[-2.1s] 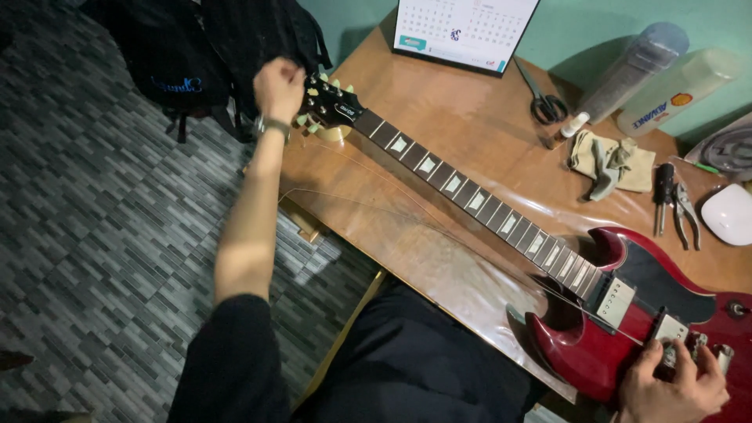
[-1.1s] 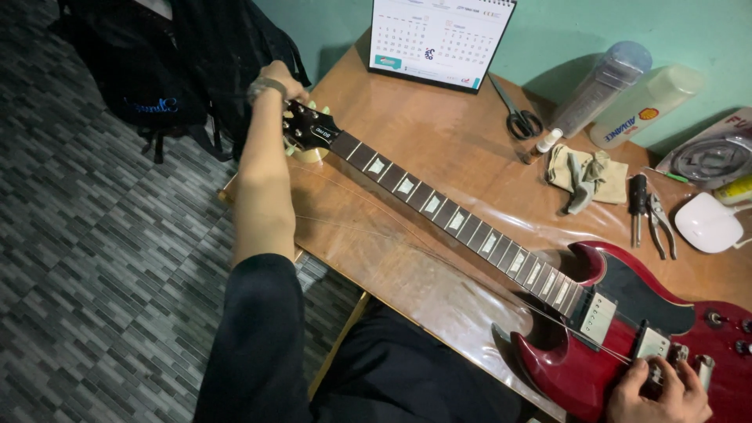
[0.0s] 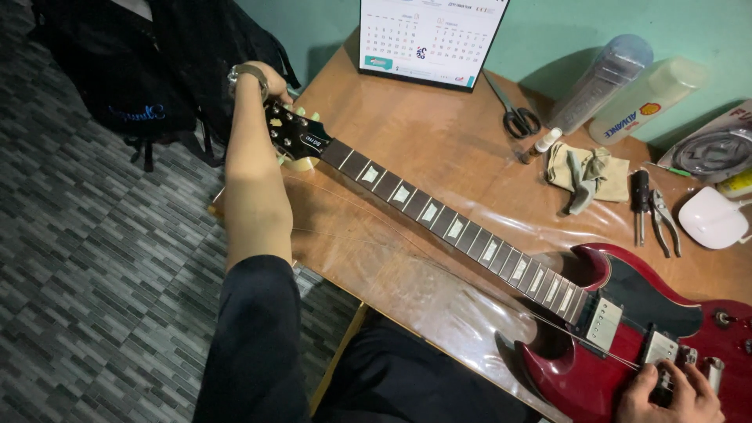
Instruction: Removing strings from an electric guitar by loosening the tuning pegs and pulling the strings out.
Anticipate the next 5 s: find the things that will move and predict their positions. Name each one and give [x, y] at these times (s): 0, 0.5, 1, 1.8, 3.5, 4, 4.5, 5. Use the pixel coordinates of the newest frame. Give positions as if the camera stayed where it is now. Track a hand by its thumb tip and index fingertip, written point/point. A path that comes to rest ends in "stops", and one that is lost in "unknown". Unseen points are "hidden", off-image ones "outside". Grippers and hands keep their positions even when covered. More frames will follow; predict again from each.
left hand: [292, 101]/[273, 98] [298, 107]/[274, 103] [293, 97]/[283, 81] [296, 94]/[293, 84] [294, 103]/[282, 99] [296, 104]/[285, 89] [292, 98]/[296, 100] [295, 104]/[284, 84]

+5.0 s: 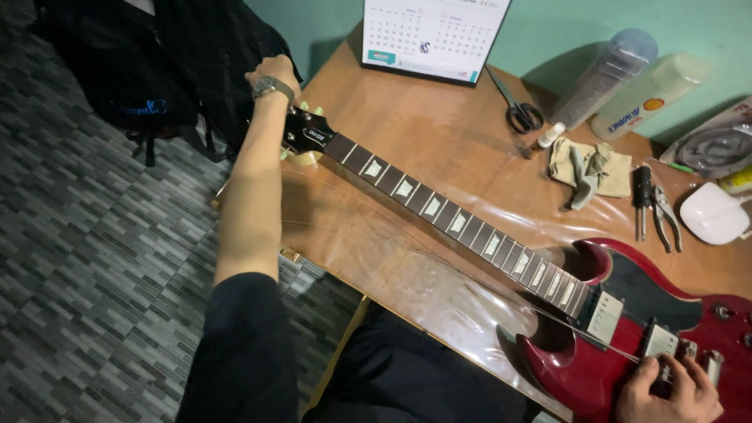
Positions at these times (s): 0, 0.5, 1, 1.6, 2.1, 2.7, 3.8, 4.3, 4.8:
left hand: [296, 99]/[285, 79] [294, 100]/[285, 81] [297, 99]/[293, 91] [303, 103]/[283, 84] [288, 94]/[290, 96] [299, 99]/[289, 81] [296, 100]/[286, 95] [294, 94]/[284, 95] [297, 96]/[289, 83]

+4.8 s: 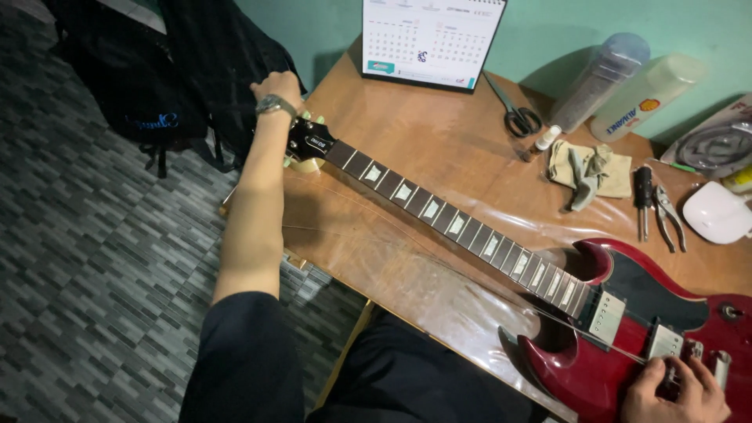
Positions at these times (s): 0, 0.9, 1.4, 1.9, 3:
left hand: [300, 106]/[292, 93] [300, 110]/[291, 109] [293, 99]/[296, 92] [289, 98]/[290, 87] [290, 97]/[296, 95]

